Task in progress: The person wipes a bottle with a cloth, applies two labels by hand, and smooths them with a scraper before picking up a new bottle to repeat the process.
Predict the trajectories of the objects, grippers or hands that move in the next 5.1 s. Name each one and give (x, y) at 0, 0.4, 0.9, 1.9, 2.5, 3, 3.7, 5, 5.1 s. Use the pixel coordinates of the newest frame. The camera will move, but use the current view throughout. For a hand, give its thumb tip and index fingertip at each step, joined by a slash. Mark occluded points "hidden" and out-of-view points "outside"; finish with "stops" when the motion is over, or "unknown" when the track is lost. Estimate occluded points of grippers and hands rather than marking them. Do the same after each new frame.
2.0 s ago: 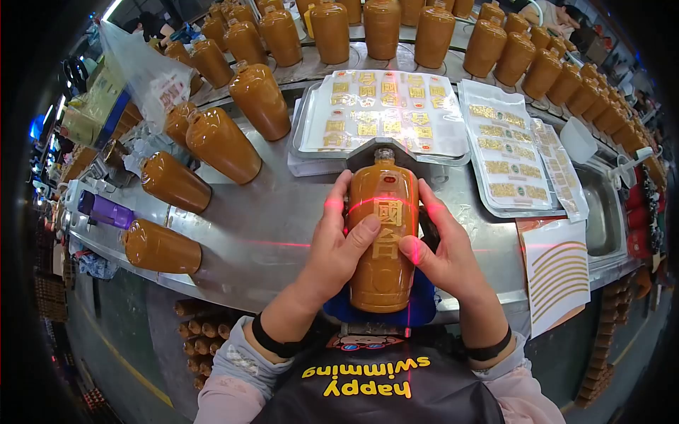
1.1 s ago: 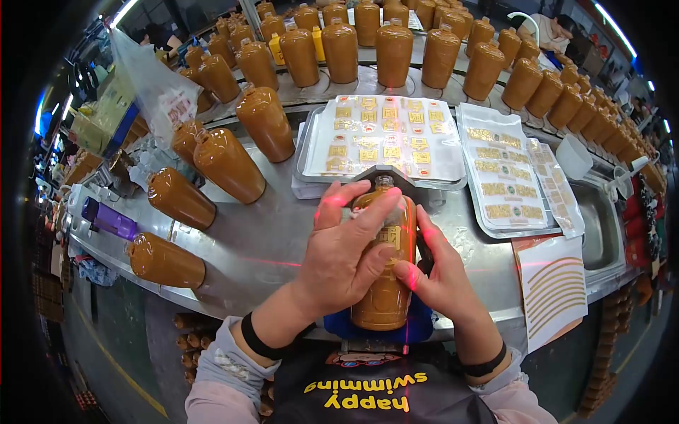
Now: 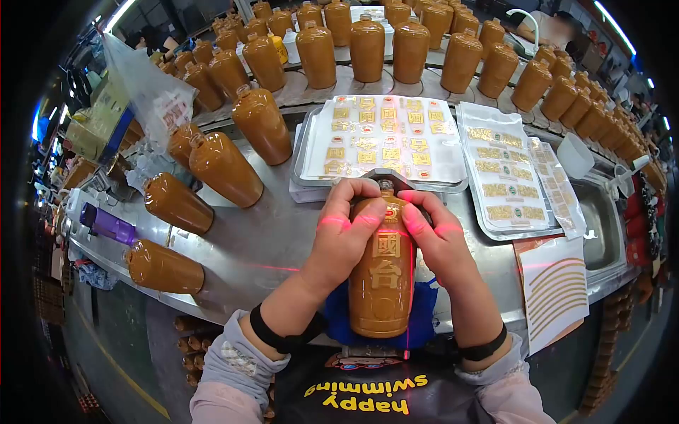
brown ceramic bottle with gold characters: (382, 262) (383, 262) (383, 261) (380, 260) (384, 265) (381, 263) (380, 267) (396, 275) (399, 277)
green plastic scraper: hidden (422, 216) (451, 203) (430, 191) (438, 246) (396, 236) (422, 271) (436, 295) (444, 294)
left hand: (376, 206)/(374, 192) (376, 217)/(379, 188) (389, 264)/(401, 222) (371, 199)/(381, 168) (382, 267)/(384, 210) (393, 341)/(408, 307) (376, 262)/(352, 219) (390, 352)/(405, 306) (401, 334)/(418, 292)
right hand: (404, 212)/(401, 197) (400, 214)/(400, 198) (446, 198)/(451, 175) (423, 187)/(430, 169) (437, 237)/(439, 227) (401, 244)/(404, 229) (423, 256)/(422, 253) (436, 292)/(439, 278) (448, 286)/(450, 273)

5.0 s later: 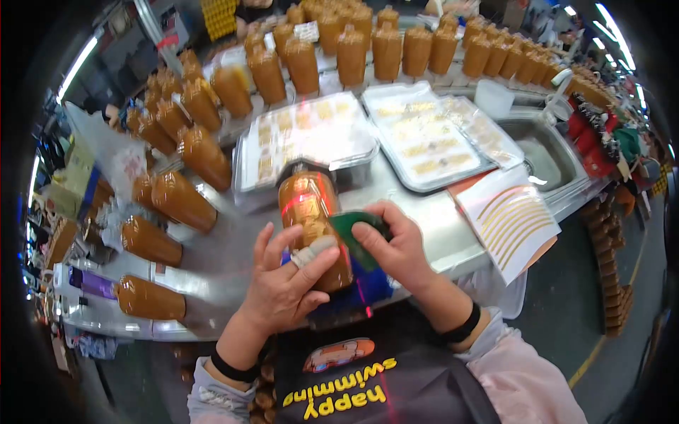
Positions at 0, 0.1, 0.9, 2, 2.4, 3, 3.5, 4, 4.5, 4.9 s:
brown ceramic bottle with gold characters: (314, 226) (318, 227) (313, 244) (262, 331) (290, 262) (300, 233) (305, 237) (311, 233) (316, 224) (312, 237)
green plastic scraper: (358, 235) (367, 234) (362, 246) (365, 260) (366, 264) (367, 214) (362, 212) (346, 218) hidden hidden
left hand: (334, 296)/(334, 252) (339, 278)/(341, 237) (341, 304)/(333, 272) (345, 359)/(284, 375) (342, 302)/(292, 278) (325, 286)/(299, 238) (318, 282)/(299, 229) (299, 237)/(290, 197) (292, 266)/(274, 227) (283, 269)/(276, 247)
right hand: (354, 231)/(356, 221) (365, 224)/(367, 216) (363, 227)/(356, 222) (361, 241)/(355, 237) (362, 242)/(357, 241) (359, 202)/(364, 199) (358, 192)/(358, 191) (334, 216)/(337, 207) (447, 120)/(432, 115) (428, 105)/(440, 102)

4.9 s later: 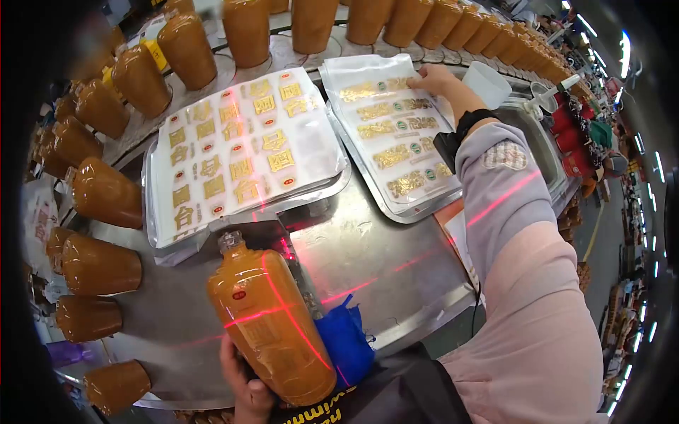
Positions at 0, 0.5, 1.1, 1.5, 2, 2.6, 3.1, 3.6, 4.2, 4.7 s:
brown ceramic bottle with gold characters: (269, 323) (271, 324) (275, 343) (275, 343) (275, 343) (275, 343) (275, 343) (274, 343) (273, 345) (273, 349)
green plastic scraper: hidden hidden hidden (387, 377) (386, 344) (377, 342) (370, 334) (339, 349) stops
gold label strip with green emblem: (377, 88) (392, 77) (342, 221) (295, 368) (299, 351) (297, 347) (297, 341) stops
left hand: (249, 385)/(223, 323) (249, 387)/(224, 323) outside/(210, 375) (276, 411)/(268, 406) (273, 394)/(264, 392) (270, 390)/(260, 390) (271, 385)/(257, 389) (270, 385)/(256, 388) (266, 380)/(255, 381) (286, 397)/(231, 336)
right hand: (406, 85)/(420, 80) (419, 56)/(415, 53) outside (349, 382)/(356, 370) (354, 347)/(362, 345) (346, 347)/(355, 342) (341, 339)/(344, 331) (315, 373)/(306, 312) (316, 377)/(305, 310) (319, 381)/(304, 311)

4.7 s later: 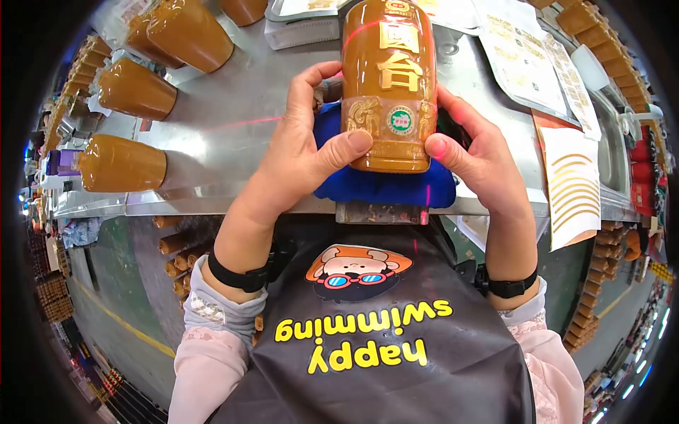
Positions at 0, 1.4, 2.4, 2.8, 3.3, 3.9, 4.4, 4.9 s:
green plastic scraper: (451, 129) (451, 128) (448, 126) (448, 129) (459, 136) (500, 125) (474, 149) (465, 164)
gold label strip with green emblem: (398, 120) (397, 119) (421, 123) (420, 123) (370, 121) (373, 117) (382, 117) hidden
left hand: (378, 138)/(341, 67) (357, 130)/(336, 70) (353, 103)/(340, 62) (381, 174)/(348, 94) (399, 174)/(336, 79) (407, 178)/(348, 71) (395, 174)/(342, 75) (416, 113)/(433, 99)
right hand: (425, 141)/(424, 87) (436, 137)/(423, 82) (417, 131)/(423, 81) (417, 133)/(423, 84) (429, 130)/(425, 88) (491, 111)/(492, 80) (483, 133)/(476, 98) (463, 140)/(454, 112)

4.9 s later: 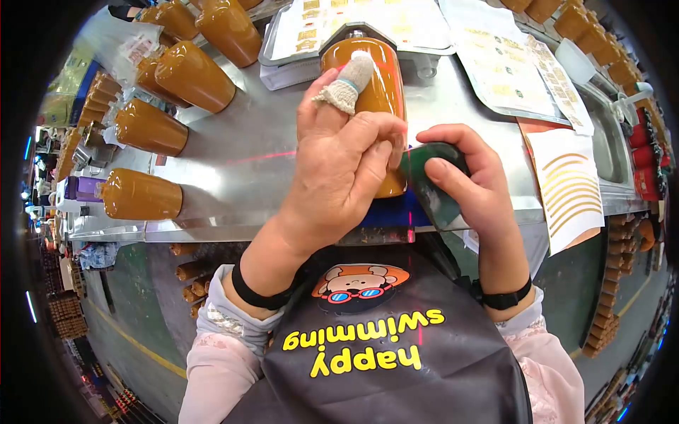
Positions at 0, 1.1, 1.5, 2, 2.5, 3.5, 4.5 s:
green plastic scraper: (436, 182) (459, 148) (468, 141) hidden hidden hidden (440, 162)
left hand: (381, 144)/(395, 129) (358, 149)/(319, 93) (337, 144)/(312, 90) (228, 334)/(270, 167) (224, 365)/(243, 207) (97, 247)/(78, 161) (383, 200)/(324, 125)
right hand: (431, 161)/(422, 136) (430, 139)/(428, 113) (474, 133)/(468, 104) unknown

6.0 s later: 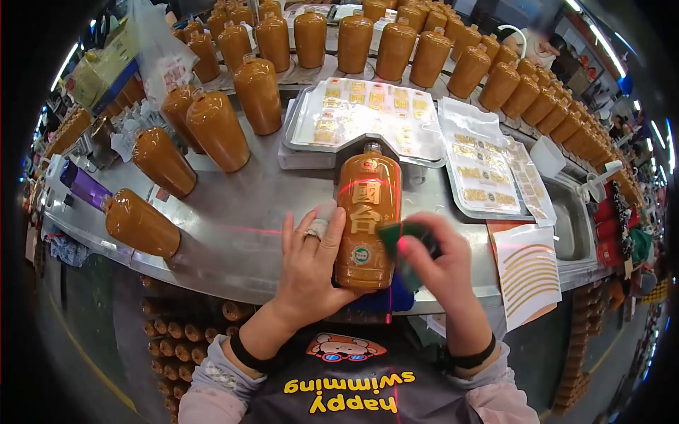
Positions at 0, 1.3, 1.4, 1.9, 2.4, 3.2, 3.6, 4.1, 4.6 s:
green plastic scraper: (405, 247) (390, 280) (369, 307) (408, 270) (407, 269) (407, 269) (407, 270) (393, 261) (362, 310)
gold label strip with green emblem: (362, 255) (367, 254) (377, 255) (369, 253) stops
left hand: (366, 286)/(337, 207) (359, 293)/(332, 212) (358, 291)/(335, 212) (357, 263)/(329, 200) (358, 285)/(338, 224) (362, 296)/(349, 247) (343, 247)/(325, 207) (371, 289)/(338, 218) (372, 283)/(335, 210)
right hand: (400, 246)/(404, 225) (391, 304)/(388, 291) (383, 321)/(375, 315) (408, 257)/(409, 249) (407, 255)/(408, 250) (404, 254)/(406, 248) (406, 255)/(405, 248) (398, 277)/(402, 261) (376, 321)/(366, 308)

